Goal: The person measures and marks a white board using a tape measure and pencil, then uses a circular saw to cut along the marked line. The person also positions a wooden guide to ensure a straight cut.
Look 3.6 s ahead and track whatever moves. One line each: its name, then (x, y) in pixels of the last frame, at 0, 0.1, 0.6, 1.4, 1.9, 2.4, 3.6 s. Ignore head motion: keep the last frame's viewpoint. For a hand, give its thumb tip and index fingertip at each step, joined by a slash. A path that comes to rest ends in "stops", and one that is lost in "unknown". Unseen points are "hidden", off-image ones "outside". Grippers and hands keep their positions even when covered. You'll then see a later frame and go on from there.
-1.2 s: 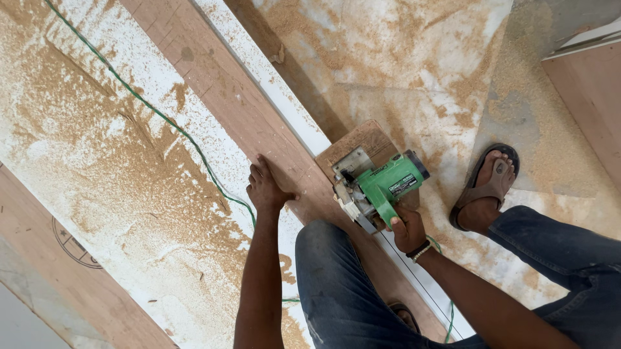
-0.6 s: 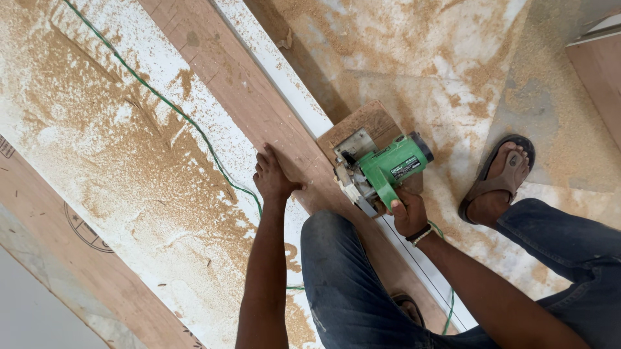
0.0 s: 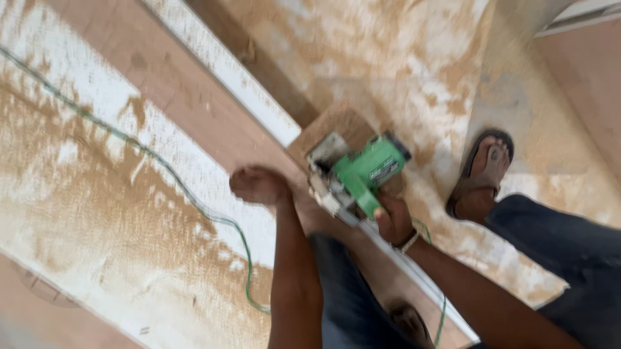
green circular saw: (355, 173) (354, 166) (345, 153) (319, 125) (296, 102) (280, 80) (285, 91)
left hand: (247, 163)/(244, 170) (247, 164)/(245, 170) (245, 162)/(245, 168) (246, 162)/(243, 168) (245, 161)/(241, 166) (248, 159)/(241, 166) (143, 62)/(136, 90)
right hand: (379, 210)/(372, 207) (377, 208)/(370, 204) (368, 197)/(363, 202) (337, 163)/(336, 173) (313, 136)/(312, 147) (296, 117)/(297, 130) (296, 125)/(304, 136)

